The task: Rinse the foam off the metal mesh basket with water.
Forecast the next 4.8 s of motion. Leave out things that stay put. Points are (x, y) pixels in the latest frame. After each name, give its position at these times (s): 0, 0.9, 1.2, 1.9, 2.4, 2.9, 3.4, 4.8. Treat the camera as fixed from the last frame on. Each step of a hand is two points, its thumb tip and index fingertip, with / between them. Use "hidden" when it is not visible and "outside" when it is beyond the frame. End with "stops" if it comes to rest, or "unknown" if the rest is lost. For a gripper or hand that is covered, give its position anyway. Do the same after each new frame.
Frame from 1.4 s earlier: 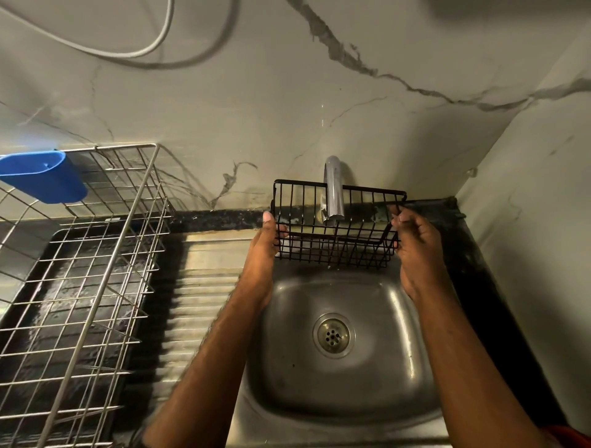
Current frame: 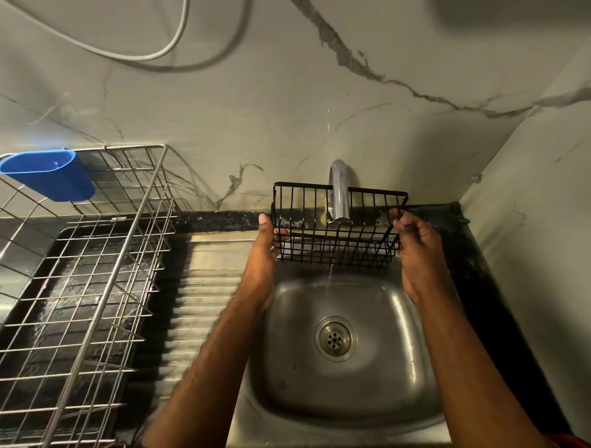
right hand: (399, 219)/(394, 218) (396, 220)/(395, 213) (396, 220)/(395, 212) (400, 221)/(399, 212) (408, 223)/(407, 215) (407, 223)/(407, 215) (408, 222)/(407, 215) (413, 224)/(410, 215)

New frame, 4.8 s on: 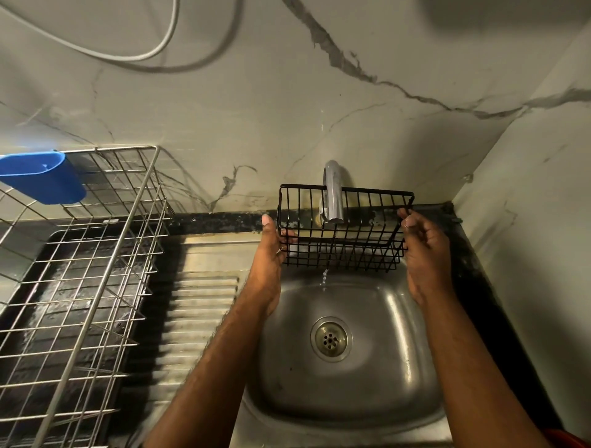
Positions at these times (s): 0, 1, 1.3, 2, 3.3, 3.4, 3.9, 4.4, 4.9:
black wire mesh basket: (344, 229) (352, 232) (353, 232) (354, 232) (366, 236) (366, 236) (364, 233) (364, 232) (371, 236)
left hand: (268, 216)/(278, 222) (275, 217)/(285, 220) (276, 215)/(292, 224) (277, 213)/(293, 224) (290, 217)/(304, 229) (290, 217)/(303, 228) (287, 217)/(302, 228) (288, 215)/(305, 228) (294, 216)/(306, 229)
right hand: (406, 224)/(403, 216) (411, 221)/(407, 215) (415, 221)/(410, 215) (417, 221)/(411, 215) (433, 225)/(427, 218) (432, 225)/(427, 218) (429, 223)/(424, 214) (429, 223)/(424, 215) (438, 226)/(431, 220)

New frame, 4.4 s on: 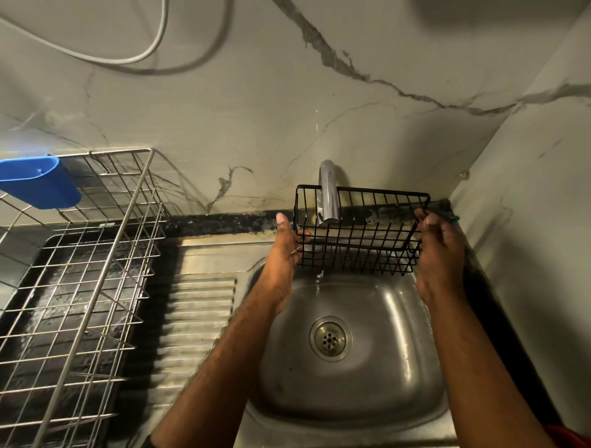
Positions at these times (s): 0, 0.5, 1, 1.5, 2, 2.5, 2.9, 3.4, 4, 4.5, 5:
black wire mesh basket: (360, 231) (367, 235) (377, 236) (378, 236) (376, 233) (376, 232) (376, 232) (386, 239) stops
left hand: (283, 215)/(301, 228) (289, 216)/(303, 229) (296, 215)/(310, 227) (295, 216)/(311, 229) (291, 218)/(306, 225) (295, 215)/(309, 224) (294, 214)/(309, 224) (303, 220)/(318, 230) stops
right hand: (425, 220)/(420, 213) (434, 224)/(427, 218) (448, 225)/(438, 218) (448, 224)/(438, 218) (442, 222)/(436, 216) (446, 221)/(437, 213) (446, 220)/(436, 215) (459, 225)/(447, 217) stops

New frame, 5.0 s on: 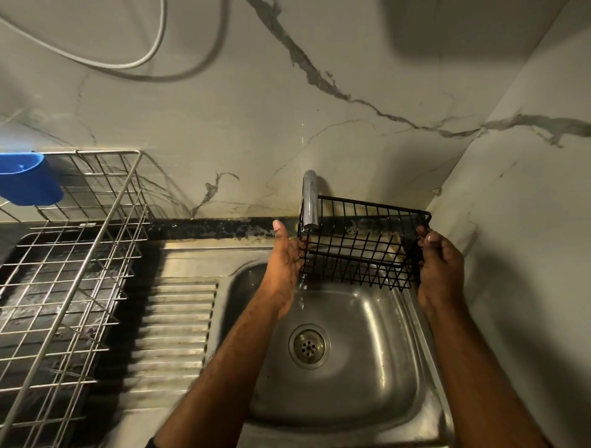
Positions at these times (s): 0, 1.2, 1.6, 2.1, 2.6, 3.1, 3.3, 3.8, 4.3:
black wire mesh basket: (363, 244) (374, 261) (380, 283) (332, 304) (298, 316) (304, 308) (309, 304) (310, 294) (284, 297)
left hand: (280, 224)/(300, 236) (288, 247)/(308, 255) (299, 266)/(307, 270) (266, 278)/(270, 276) (236, 334)/(242, 287) (239, 347)/(243, 319) (232, 333)/(248, 323) (250, 315)/(247, 315) (215, 316)/(218, 317)
right hand: (428, 236)/(419, 231) (446, 253)/(434, 246) (448, 270)/(439, 268) (412, 286)/(404, 286) (400, 296)/(389, 292) (373, 309)/(383, 285) (383, 305)/(387, 280) (388, 300)/(386, 273) (357, 310)/(359, 282)

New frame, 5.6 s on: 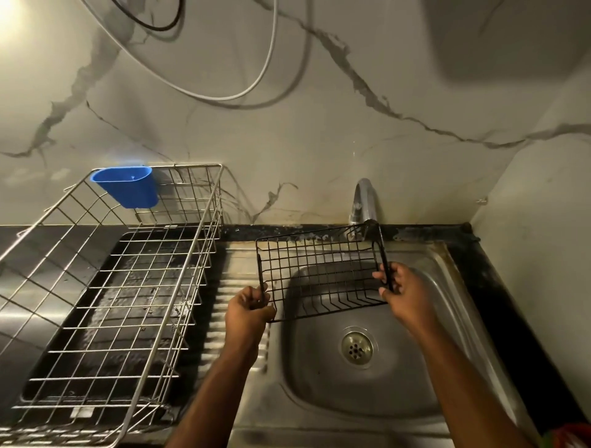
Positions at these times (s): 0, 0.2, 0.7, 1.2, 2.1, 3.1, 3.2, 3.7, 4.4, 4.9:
black wire mesh basket: (322, 273) (329, 273) (364, 277) (399, 273) (401, 286) (400, 283) (402, 285) (377, 273) (354, 288) (324, 279)
left hand: (272, 318)/(258, 304) (277, 317)/(263, 301) (313, 309)/(311, 296) (342, 300)/(341, 284) (349, 299)/(344, 277) (345, 274)/(353, 254) (343, 272)/(351, 252) (351, 268)/(359, 243) (303, 273)/(307, 289) (295, 312)/(276, 299)
right hand: (381, 291)/(383, 267) (388, 290)/(391, 267) (433, 294)/(435, 272) (467, 315)/(479, 288) (466, 317)/(461, 310) (470, 304)/(455, 287) (472, 305)/(457, 291) (421, 297)/(412, 300) (425, 268)/(407, 265) (367, 266)/(377, 258)

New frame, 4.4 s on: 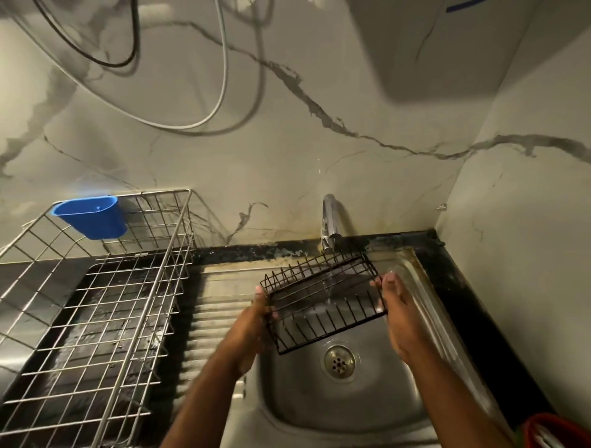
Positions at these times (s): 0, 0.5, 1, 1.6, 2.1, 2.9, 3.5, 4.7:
black wire mesh basket: (323, 302) (295, 296) (299, 309) (340, 292) (343, 287) (317, 297) (327, 292) (344, 331)
left hand: (272, 292)/(280, 308) (268, 332)/(248, 321) (274, 350)/(267, 367) (301, 300)/(302, 301) (316, 270)/(307, 252) (301, 269)/(308, 280) (298, 280)/(308, 290) (269, 284)/(283, 295)
right hand: (387, 277)/(373, 275) (334, 279)/(345, 271) (313, 262)/(328, 252) (327, 288)/(337, 257) (331, 296)/(334, 256) (340, 291)/(320, 267) (345, 263)/(335, 241) (362, 324)/(376, 306)

